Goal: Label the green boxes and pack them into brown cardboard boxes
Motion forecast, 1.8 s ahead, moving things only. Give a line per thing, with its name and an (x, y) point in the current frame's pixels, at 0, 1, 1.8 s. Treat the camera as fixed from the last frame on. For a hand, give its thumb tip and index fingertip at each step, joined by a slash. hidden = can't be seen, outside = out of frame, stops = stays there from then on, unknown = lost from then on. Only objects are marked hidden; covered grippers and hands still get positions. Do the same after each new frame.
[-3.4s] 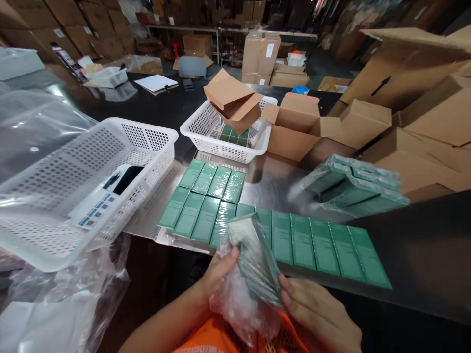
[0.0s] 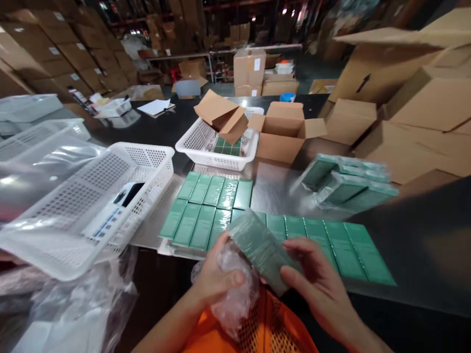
green box: (261, 250) (249, 272) (256, 265)
wad of clear plastic wrappers: (234, 292) (221, 295) (250, 316)
left hand: (243, 269)/(244, 242) (236, 252)/(237, 231) (247, 260)/(260, 268)
right hand: (285, 265)/(281, 246) (282, 304)/(276, 284) (286, 308)/(266, 293)

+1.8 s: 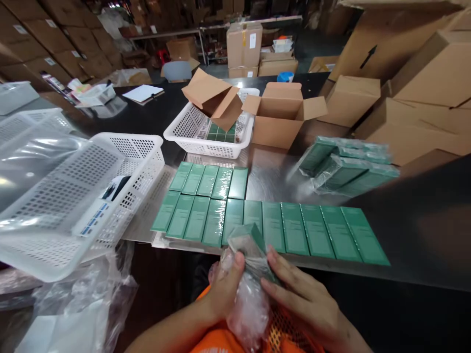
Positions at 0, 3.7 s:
green box: (252, 255) (303, 228)
wad of clear plastic wrappers: (245, 306) (236, 287)
left hand: (241, 251)/(255, 257) (235, 269)/(237, 287)
right hand: (282, 295)/(261, 282) (318, 231)/(325, 209)

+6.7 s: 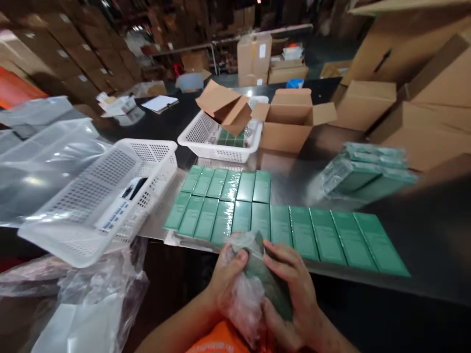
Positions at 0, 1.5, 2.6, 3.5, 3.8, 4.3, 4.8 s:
green box: (262, 273) (280, 280) (317, 203) (281, 186) stops
wad of clear plastic wrappers: (244, 302) hidden (245, 280) (233, 274) (245, 276) (253, 258) (284, 293)
right hand: (272, 298)/(266, 258) (290, 304)/(288, 279) (307, 186)/(301, 184) (268, 207)/(267, 181) (270, 244)/(270, 233) (253, 278)/(255, 273) (293, 289)/(297, 311)

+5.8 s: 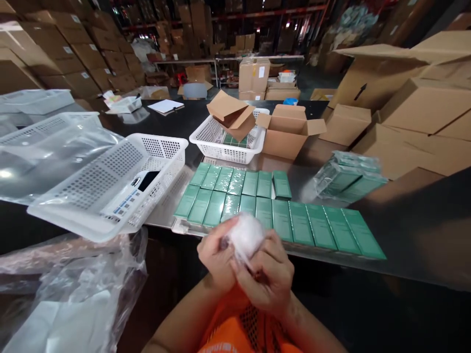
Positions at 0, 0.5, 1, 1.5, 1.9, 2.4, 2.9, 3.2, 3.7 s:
wad of clear plastic wrappers: (247, 240) (238, 242) (277, 244) (256, 242) (276, 250) (256, 258) (261, 241) (268, 241) (231, 240)
left hand: (238, 233)/(224, 219) (227, 218)/(224, 204) (271, 240)/(263, 230) (261, 234)/(245, 231) (281, 253)/(267, 254) (261, 246)/(251, 252) (258, 241)/(259, 242) (264, 253)/(264, 253) unknown
right hand: (243, 257)/(254, 279) (251, 274)/(245, 267) (276, 249)/(290, 274) (271, 248)/(280, 262) (298, 239)/(306, 266) (276, 242)/(291, 259) (271, 236)/(284, 249) (272, 229)/(279, 242) (241, 261)/(244, 249)

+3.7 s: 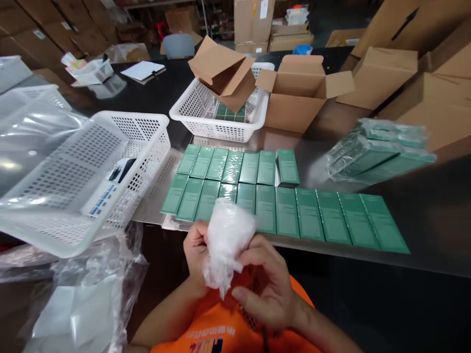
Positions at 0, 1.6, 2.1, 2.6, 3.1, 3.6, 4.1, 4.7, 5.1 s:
green box: hidden hidden hidden (381, 166) (405, 256) (353, 233) (315, 239) (333, 233) (359, 161)
wad of clear plastic wrappers: (227, 240) (59, 300) hidden hidden hidden hidden hidden hidden hidden
clear plastic wrapper: hidden hidden hidden (381, 166) (402, 254) (352, 231) (315, 247) (313, 258) (296, 276)
right hand: (235, 284)/(239, 271) (255, 282)/(255, 262) (389, 226)/(402, 213) (380, 172)/(373, 167) (398, 270)/outside (361, 257)/(367, 232) (314, 264)/(353, 243) (340, 278)/(365, 252) (368, 157)/(392, 144)

